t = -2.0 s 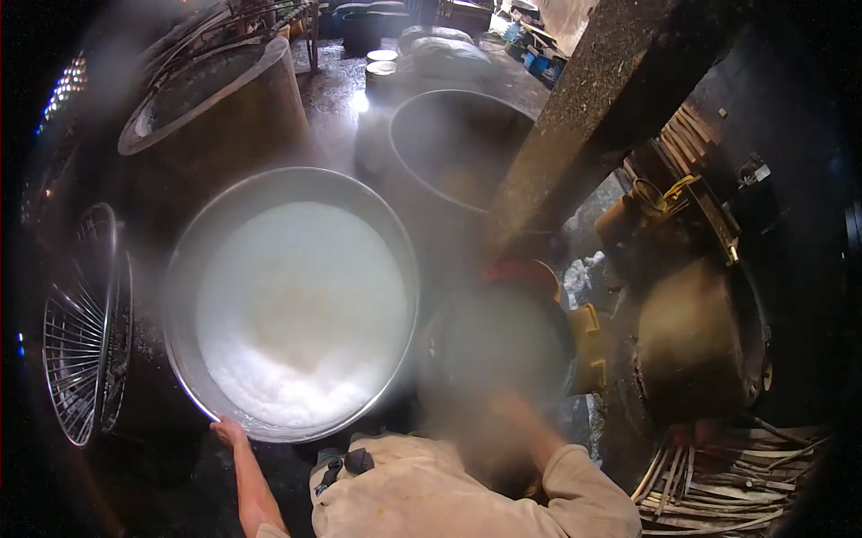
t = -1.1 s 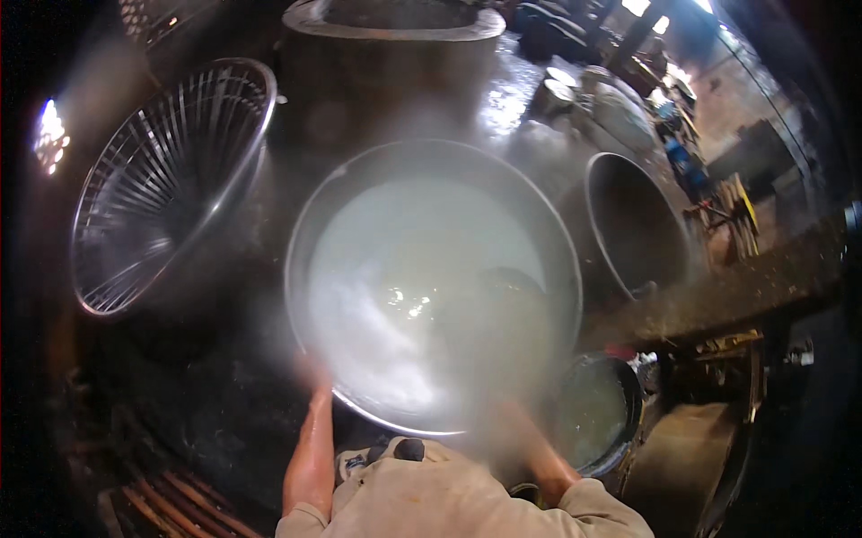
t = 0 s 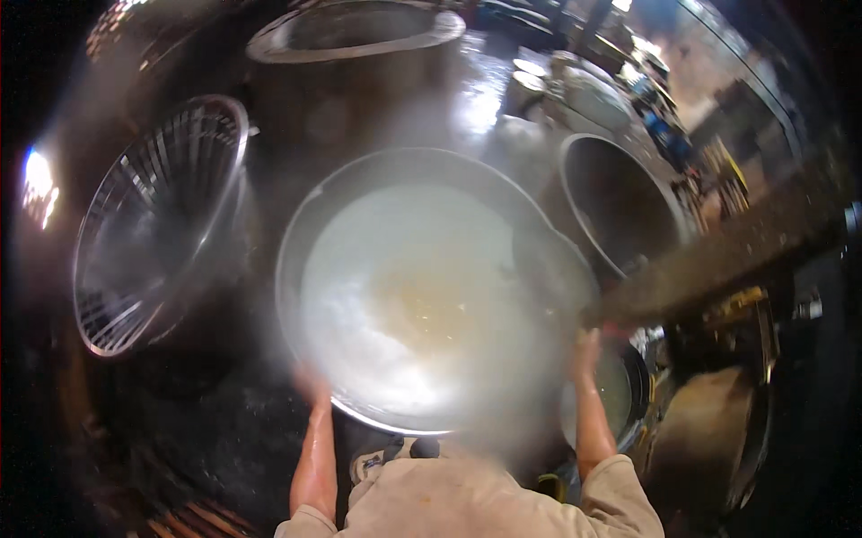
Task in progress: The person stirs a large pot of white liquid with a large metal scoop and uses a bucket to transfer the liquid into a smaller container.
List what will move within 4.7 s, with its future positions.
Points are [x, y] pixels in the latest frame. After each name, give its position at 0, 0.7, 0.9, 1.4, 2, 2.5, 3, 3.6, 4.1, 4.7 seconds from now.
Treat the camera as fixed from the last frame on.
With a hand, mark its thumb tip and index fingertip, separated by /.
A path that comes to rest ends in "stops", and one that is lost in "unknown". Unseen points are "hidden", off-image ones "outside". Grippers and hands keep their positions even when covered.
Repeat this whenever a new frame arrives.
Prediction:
large metal scoop: [554, 278] [577, 402] [582, 395] [609, 392] [526, 345] [404, 303] [437, 313] [523, 244] [372, 240] [366, 299]
left hand: [306, 360]/[304, 362] [298, 374]/[289, 380] [312, 384]/[301, 391] [293, 372]/[299, 374] [295, 354]/[298, 361] [307, 360]/[314, 370] [312, 354]/[319, 363] [299, 353]/[298, 357] [301, 327]/[299, 331] [300, 326]/[302, 336]
right hand: [583, 332]/[583, 328] [559, 427]/[560, 426] [552, 416]/[550, 417] [591, 441]/[592, 442] [528, 415]/[532, 417] [394, 366]/[397, 367] [444, 370]/[444, 371] [563, 284]/[573, 275] [428, 265]/[438, 243] [408, 293]/[410, 281]

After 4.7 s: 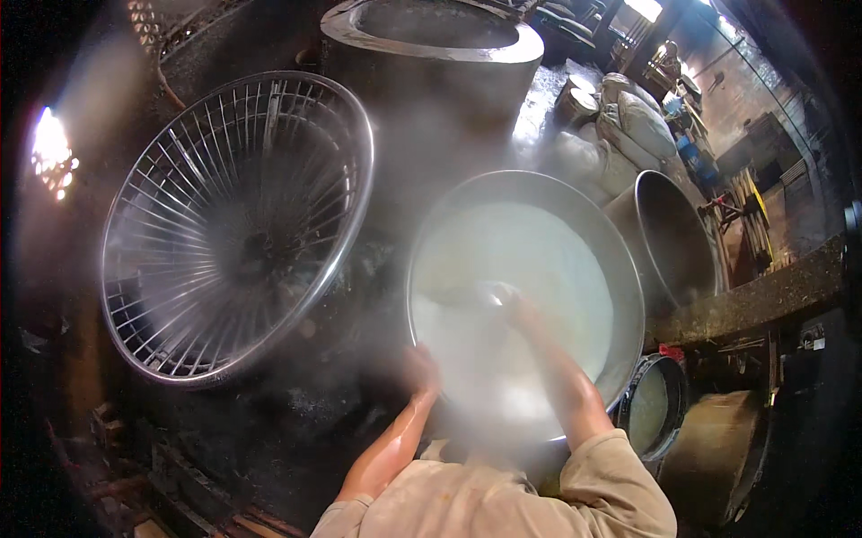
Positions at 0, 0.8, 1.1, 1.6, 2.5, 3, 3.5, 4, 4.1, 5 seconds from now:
large metal scoop: [465, 312] [575, 385] [609, 310] [536, 340] [471, 290] [466, 345] [543, 395] [602, 312] [581, 309] [465, 359]
left hand: [422, 343]/[417, 352] [414, 360]/[402, 356] [424, 380]/[411, 367] [428, 377]/[413, 364] [426, 359]/[416, 350] [419, 356]/[407, 349] [419, 357]/[405, 344] [412, 366]/[389, 349] [410, 367]/[389, 352] [423, 371]/[413, 362]
right hand: [509, 309]/[509, 298] [617, 379]/[618, 375] [642, 331]/[647, 320] [574, 345]/[578, 334] [525, 314]/[527, 303] [506, 332]/[507, 323] [583, 390]/[584, 382] [633, 336]/[639, 324] [611, 333]/[616, 322] [514, 393]/[518, 381]

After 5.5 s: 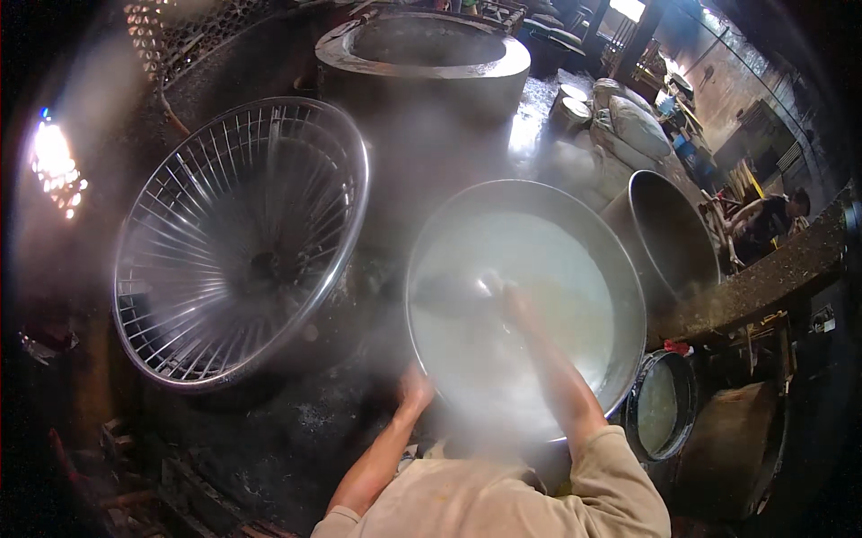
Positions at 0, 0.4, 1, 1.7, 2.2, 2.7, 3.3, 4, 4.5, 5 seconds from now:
large metal scoop: [461, 296] [485, 362] [576, 382] [540, 354] [476, 372] [459, 292] [513, 386] [593, 316] [528, 366] [467, 372]
left hand: [431, 377]/[420, 368] [428, 376]/[415, 370] [410, 372]/[402, 371] [410, 373]/[395, 365] [422, 373]/[410, 369] [429, 374]/[417, 372] [431, 370]/[427, 369] [417, 369]/[403, 367] [416, 371]/[402, 367] [426, 377]/[422, 373]
right hand: [500, 304]/[505, 291] [519, 346]/[523, 344] [621, 368]/[617, 364] [581, 353]/[581, 345] [518, 394]/[522, 385] [511, 314]/[513, 302] [545, 370]/[549, 367] [632, 326]/[632, 324] [564, 368]/[566, 361] [518, 402]/[521, 385]

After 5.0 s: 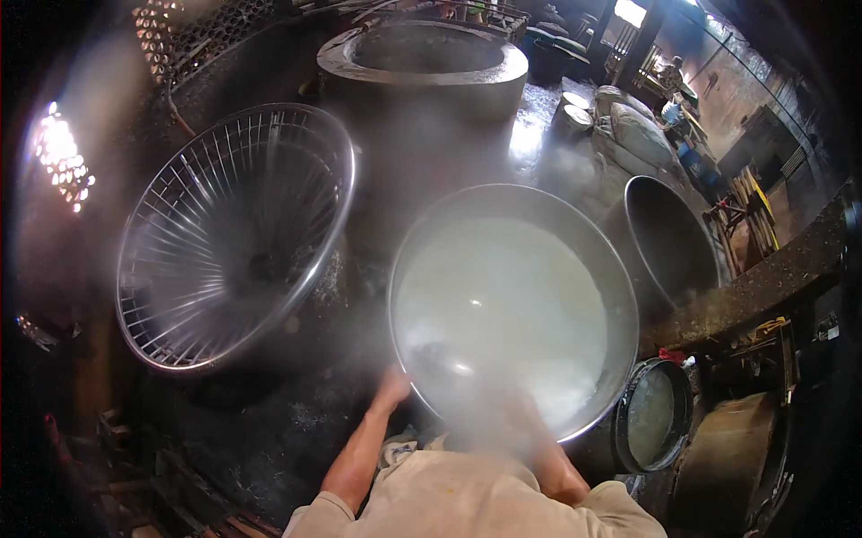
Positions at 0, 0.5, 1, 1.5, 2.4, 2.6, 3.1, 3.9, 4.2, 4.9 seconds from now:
large metal scoop: [453, 373] [452, 302] [491, 383] [573, 389] [480, 375] [458, 371] [455, 289] [532, 401] [584, 370] [506, 372]
left hand: [412, 375]/[410, 371] [418, 371]/[407, 369] [410, 372]/[400, 373] [407, 367]/[392, 367] [408, 371]/[399, 366] [412, 371]/[412, 365] [421, 372]/[410, 370] [406, 368]/[401, 373] [395, 368]/[387, 365] [400, 363]/[393, 361]
right hand: [502, 406]/[508, 389] [497, 311]/[497, 302] [530, 374]/[533, 368] [624, 380]/[623, 371] [518, 392]/[524, 384] [504, 407]/[509, 391] [497, 306]/[501, 293] [574, 402]/[576, 392] [629, 359]/[624, 355] [542, 380]/[546, 370]

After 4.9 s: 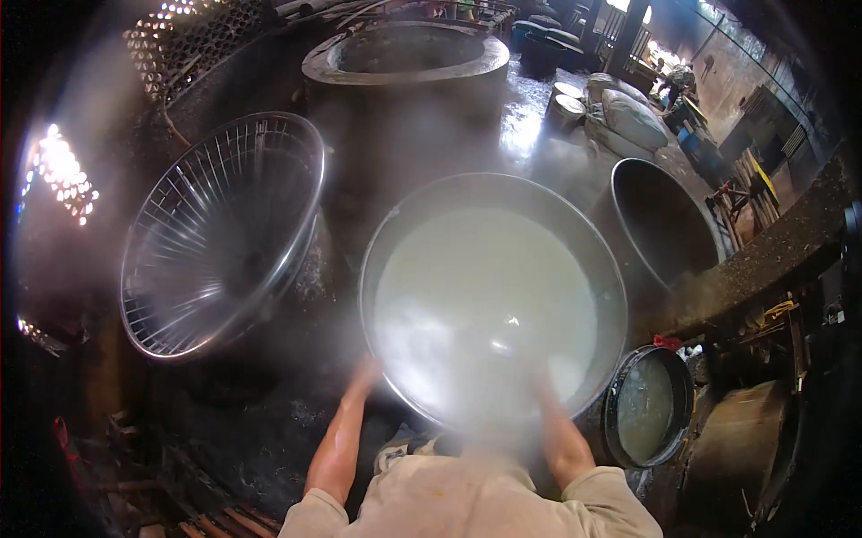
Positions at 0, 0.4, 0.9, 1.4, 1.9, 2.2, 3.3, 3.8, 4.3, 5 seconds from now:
large metal scoop: [486, 362] [432, 361] [437, 285] [476, 374] [553, 375] [563, 300] [436, 348] [450, 327] [500, 391] [551, 310]
left hand: [381, 354]/[376, 352] [389, 363]/[388, 362] [398, 359]/[389, 360] [390, 359]/[387, 364] [382, 357]/[379, 360] [390, 358]/[380, 355] [388, 361]/[383, 366] [391, 357]/[383, 361] [386, 359]/[384, 360] [384, 354]/[374, 353]
right hand: [523, 369]/[528, 359] [482, 397]/[488, 383] [476, 301]/[481, 288] [514, 363]/[518, 359] [606, 373]/[607, 360] [596, 320]/[600, 322] [490, 363]/[489, 343] [488, 321]/[493, 314] [540, 385]/[542, 379] [585, 334]/[590, 322]

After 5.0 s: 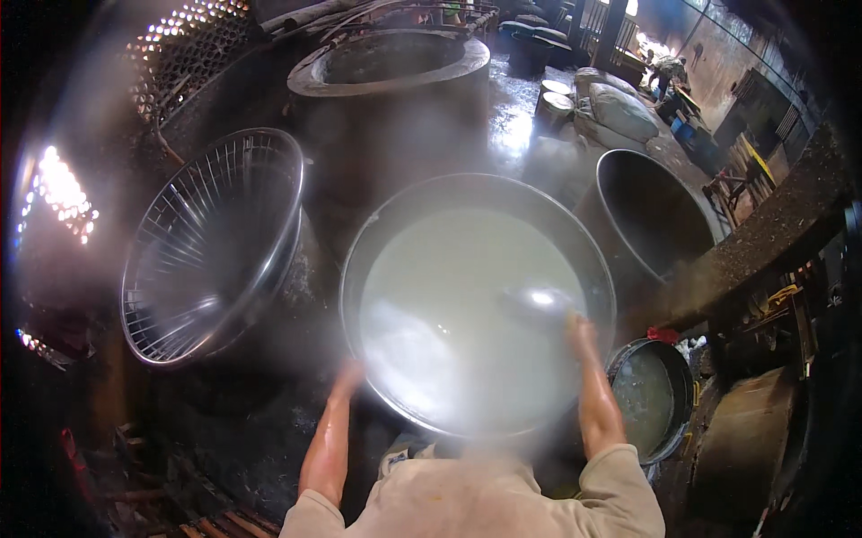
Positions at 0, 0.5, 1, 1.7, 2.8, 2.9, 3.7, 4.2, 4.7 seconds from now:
large metal scoop: [535, 307] [455, 365] [413, 355] [444, 354] [539, 302] [525, 323] [435, 405] [474, 454] hidden
left hand: [366, 357]/[358, 356] [366, 367]/[363, 366] [375, 366]/[373, 365] [374, 363]/[376, 366] [364, 352]/[349, 352] [363, 351]/[355, 352] [383, 359]/[378, 359] [384, 358]/[382, 365] [372, 358]/[367, 366]
right hand: [571, 329]/[577, 317] [496, 375]/[498, 368] [463, 382]/[463, 360] [481, 346]/[487, 337] [577, 326]/[580, 314] [560, 337]/[562, 328] [469, 421]/[479, 410] [546, 484]/[556, 460] unknown

